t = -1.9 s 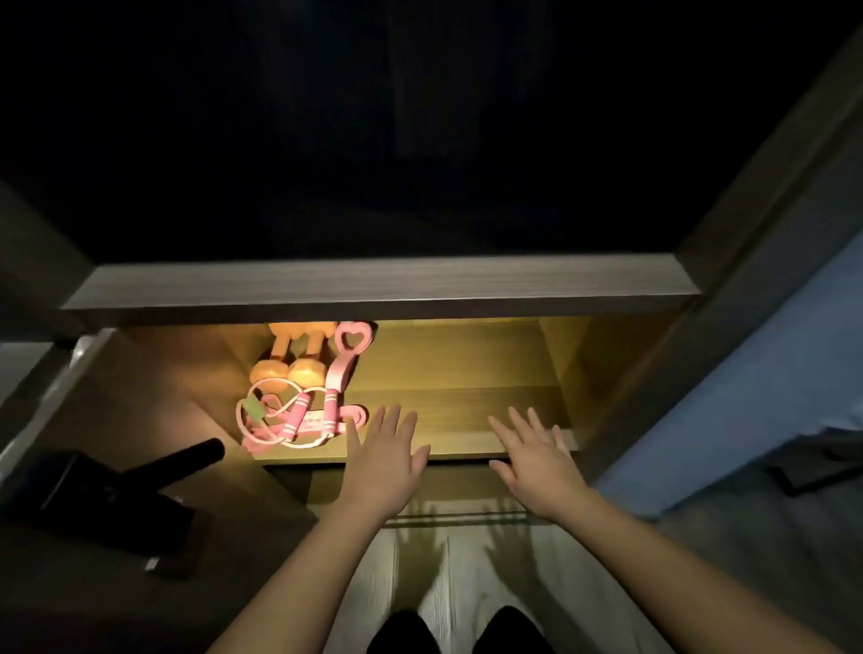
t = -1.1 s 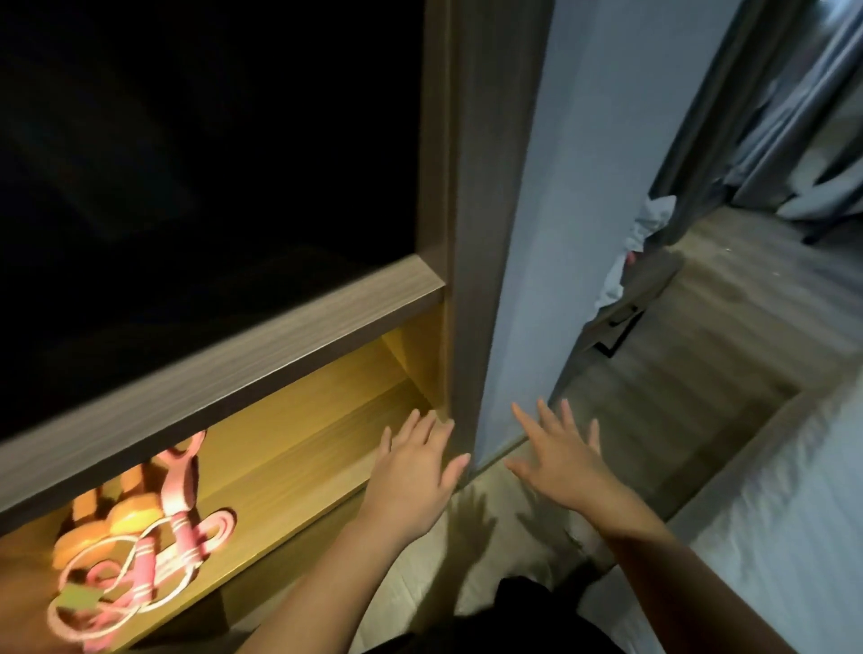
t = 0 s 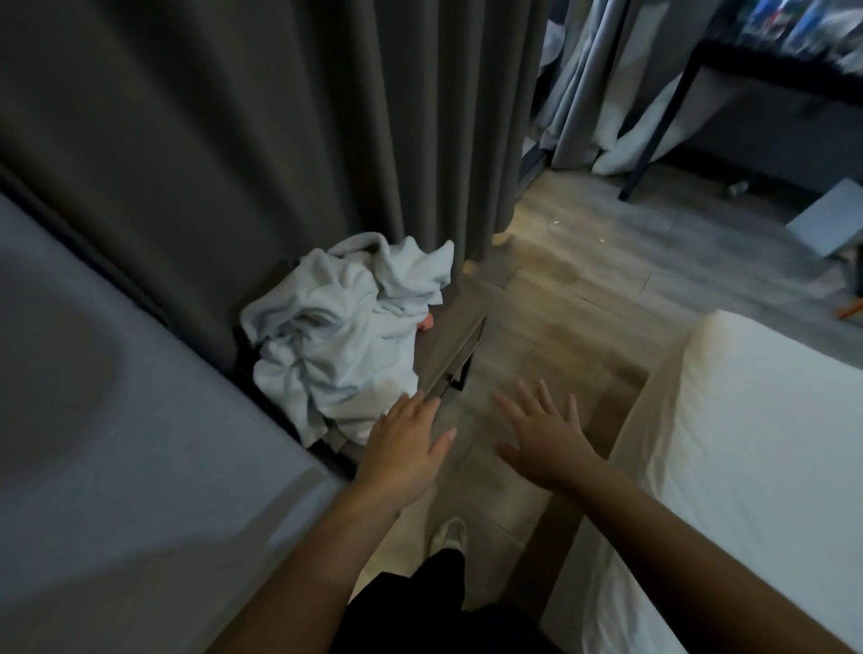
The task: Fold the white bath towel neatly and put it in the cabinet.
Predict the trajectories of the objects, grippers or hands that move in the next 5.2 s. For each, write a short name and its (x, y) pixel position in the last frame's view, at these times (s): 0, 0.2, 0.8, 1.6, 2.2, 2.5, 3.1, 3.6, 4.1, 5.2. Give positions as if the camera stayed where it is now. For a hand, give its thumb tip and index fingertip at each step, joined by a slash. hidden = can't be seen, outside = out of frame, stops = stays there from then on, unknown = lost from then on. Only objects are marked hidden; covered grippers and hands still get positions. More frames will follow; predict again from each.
white bath towel: (337, 337) (337, 337) (337, 337) (325, 257) (257, 201) (219, 135) (187, 22) outside (472, 121) outside
left hand: (449, 424)/(433, 393) (441, 363)/(425, 342) (355, 282)/(317, 268) (222, 109)/(199, 88) outside outside outside unknown
right hand: (491, 437)/(494, 381) (491, 389)/(490, 342) (390, 276)/(361, 240) (310, 112)/(303, 106) (271, 187)/(235, 137) (222, 50)/(203, 33) outside outside outside unknown

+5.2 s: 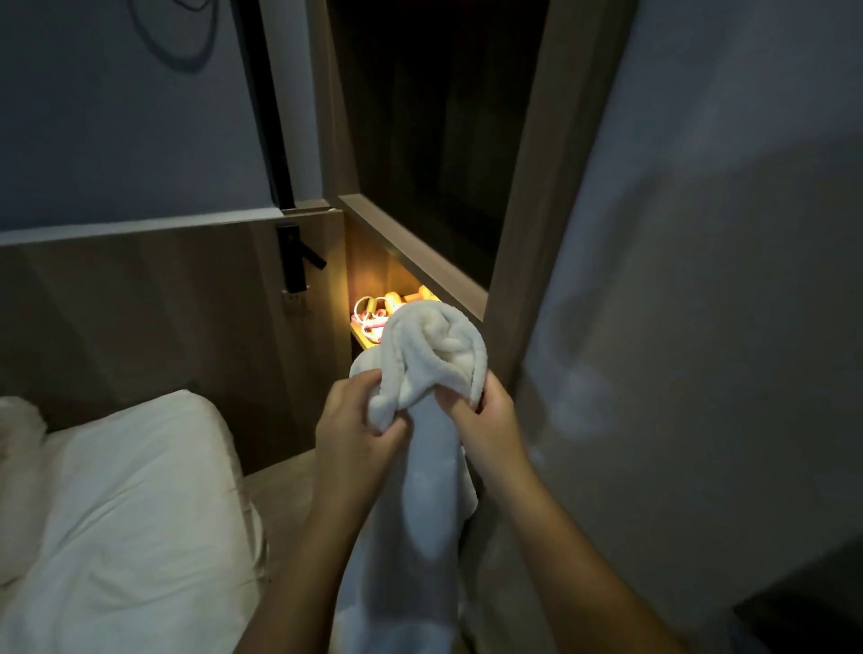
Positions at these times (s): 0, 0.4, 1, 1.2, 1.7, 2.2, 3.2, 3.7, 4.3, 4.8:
white bath towel: (418, 458) (363, 368) (330, 314) (324, 330) (251, 379) (240, 477) (253, 494) (232, 467) (241, 468) (264, 491)
left hand: (408, 409)/(387, 374) (359, 334)/(347, 307) (334, 297)/(347, 278) (339, 313)/(351, 294) (261, 364)/(268, 341) (235, 469)/(256, 453) (282, 460)/(284, 456) (260, 433)/(260, 422) (261, 425)/(268, 422) (267, 461)/(267, 460)
right hand: (434, 380)/(443, 359) (375, 316)/(386, 303) (351, 299)/(362, 286) (353, 319)/(356, 303) (266, 360)/(271, 345) (253, 485)/(264, 483) (298, 471)/(321, 489) (285, 441)/(297, 429) (271, 441)/(272, 455) (311, 487)/(329, 491)

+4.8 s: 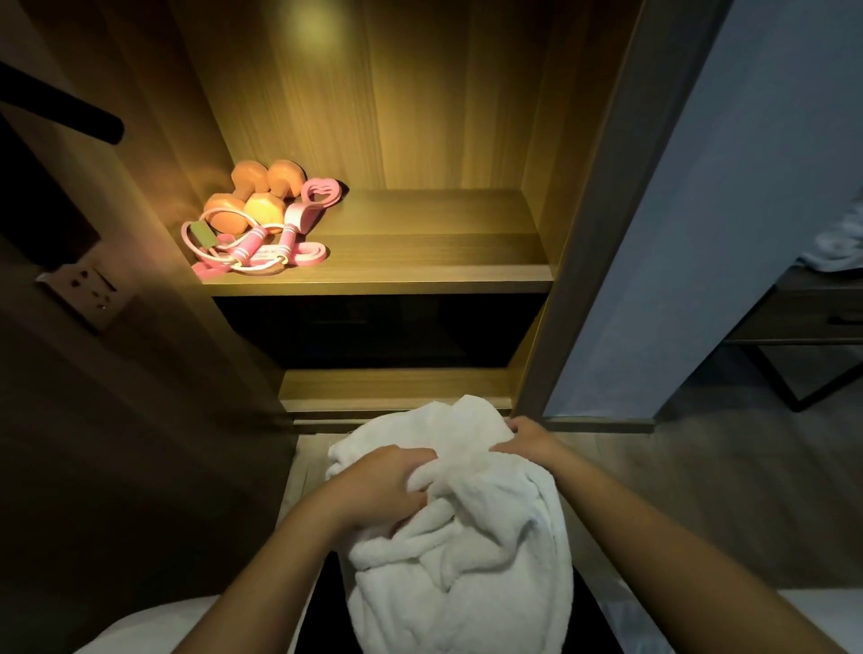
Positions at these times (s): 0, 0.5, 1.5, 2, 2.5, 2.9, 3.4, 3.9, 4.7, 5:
white bath towel: (461, 526) (455, 493) (469, 479) (460, 485) (460, 462) (456, 501) (445, 450) (440, 455) stops
left hand: (437, 489)/(429, 490) (442, 478)/(419, 479) (445, 281)/(421, 296) (405, 353)/(397, 352) (319, 356)/(313, 340) (384, 375)/(371, 355) (281, 287)/(293, 289) (361, 315)/(347, 280) (416, 350)/(429, 310) (378, 315)/(379, 310)
right hand: (487, 449)/(493, 433) (474, 336)/(470, 324) (465, 306)/(450, 294) (455, 373)/(447, 329) (501, 327)/(503, 327) (385, 380)/(398, 368) (467, 324)/(480, 332) (427, 318)/(435, 327) (422, 340)/(420, 332) (429, 346)/(449, 338)

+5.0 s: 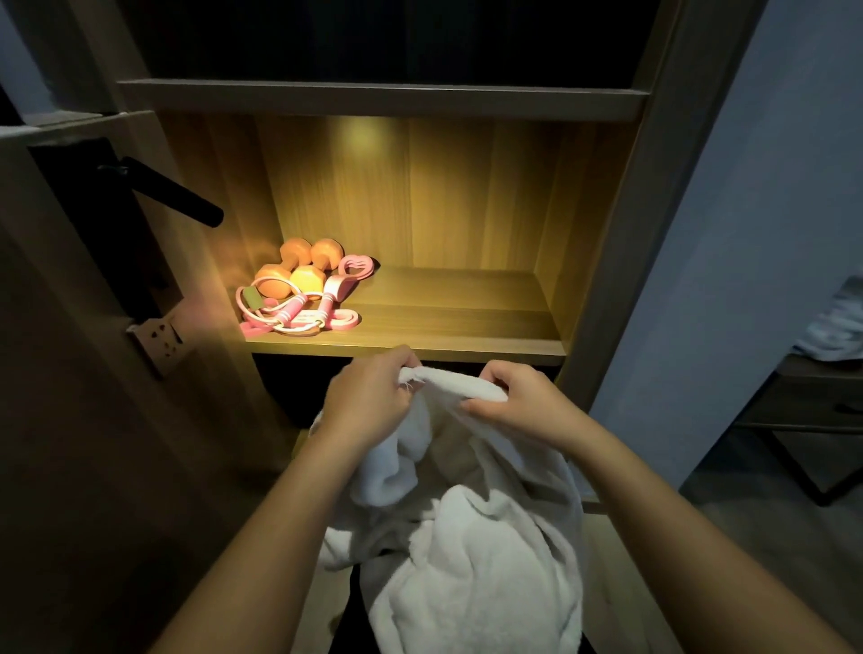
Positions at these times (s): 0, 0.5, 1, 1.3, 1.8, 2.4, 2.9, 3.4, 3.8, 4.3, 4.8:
white bath towel: (465, 512) (429, 499) (415, 448) (404, 415) (433, 418) (430, 435) (451, 444) (435, 402) (425, 392) (403, 419) (411, 401)
left hand: (415, 375)/(416, 371) (363, 387)/(373, 358) (354, 304)/(382, 281) (266, 256)/(290, 235) (389, 268)/(404, 237) (334, 260)/(351, 262) (467, 323)/(495, 287) (366, 228)/(369, 236) (348, 199)/(350, 203) (389, 206)/(389, 215) (419, 180)/(401, 197)
right hand: (459, 405)/(477, 399) (460, 378)/(477, 393) (454, 363)/(476, 377) (481, 337)/(491, 343) (487, 244)/(484, 255) (514, 330)/(513, 342) (481, 305)/(480, 313) (544, 298)/(532, 309) (558, 288)/(521, 245) (531, 294)/(482, 285) (503, 307)/(457, 249)

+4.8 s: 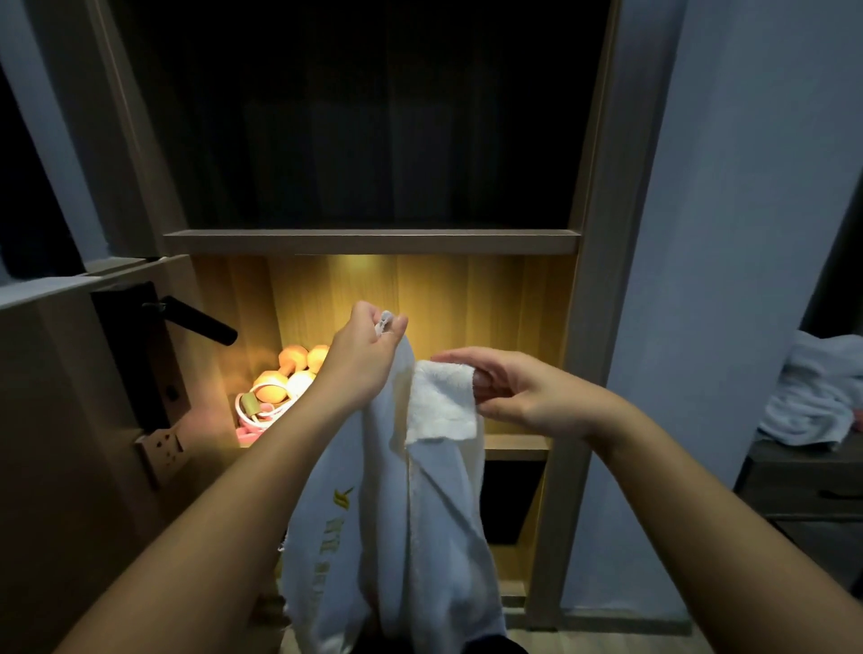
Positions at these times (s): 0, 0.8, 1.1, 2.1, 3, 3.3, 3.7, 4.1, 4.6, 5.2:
white bath towel: (398, 499) (424, 506) (428, 518) (442, 527) (451, 490) (454, 463) (480, 420) (476, 388) (423, 387) (464, 568)
left hand: (402, 311)/(388, 324) (421, 357)/(437, 372) (421, 376)/(439, 385) (432, 404)/(448, 414) (436, 359)/(434, 361) (437, 333)/(428, 322) (458, 340)/(448, 345) (426, 277)/(418, 298) (405, 234)/(404, 259) (433, 445)/(433, 463)
right hand: (473, 411)/(433, 365) (443, 368)/(434, 386) (434, 403)/(428, 418) (442, 398)/(447, 407) (443, 322)/(446, 325) (451, 293)/(458, 304) (469, 207)/(470, 218) (564, 186)/(563, 205) (576, 161)/(573, 194) (560, 382)/(553, 407)

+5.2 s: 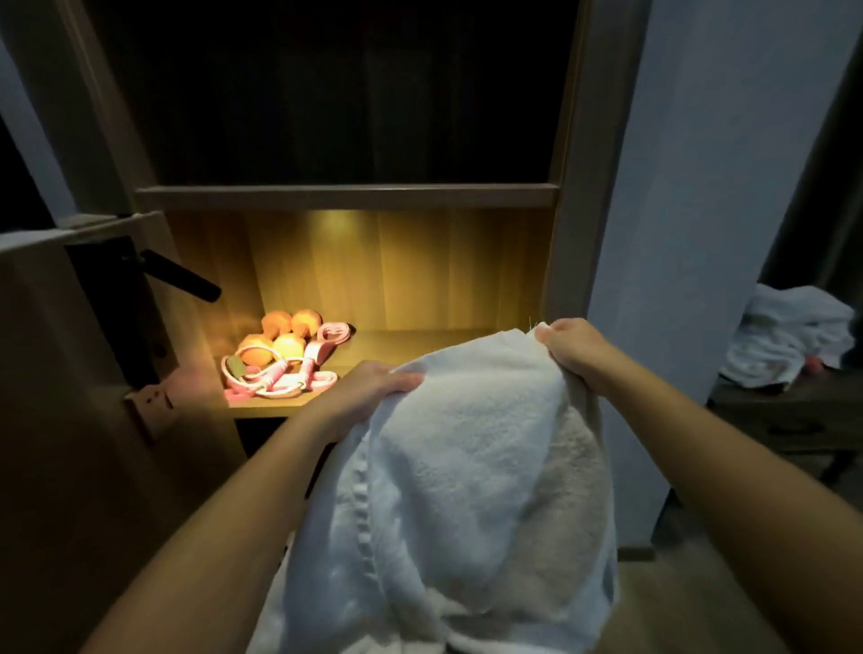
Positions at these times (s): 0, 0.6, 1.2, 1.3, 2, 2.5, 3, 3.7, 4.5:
white bath towel: (452, 492) (436, 605) (416, 608) (417, 607) (414, 607) (417, 601) (407, 607) (393, 613) (387, 601)
left hand: (420, 384)/(420, 400) (456, 526)/(456, 550) (377, 547)/(377, 555) (391, 530)/(397, 529) (397, 564)/(376, 578) (412, 514)/(412, 539) (342, 531)/(351, 503) (345, 534)/(338, 568) (318, 508)/(318, 514)
right hand: (539, 325)/(533, 349) (459, 520)/(450, 508) (458, 540)/(461, 536) (463, 536)/(461, 536) (456, 527)/(454, 506) (433, 551)/(430, 513) (438, 542)/(430, 536) (432, 555)/(401, 556) (443, 540)/(424, 549)

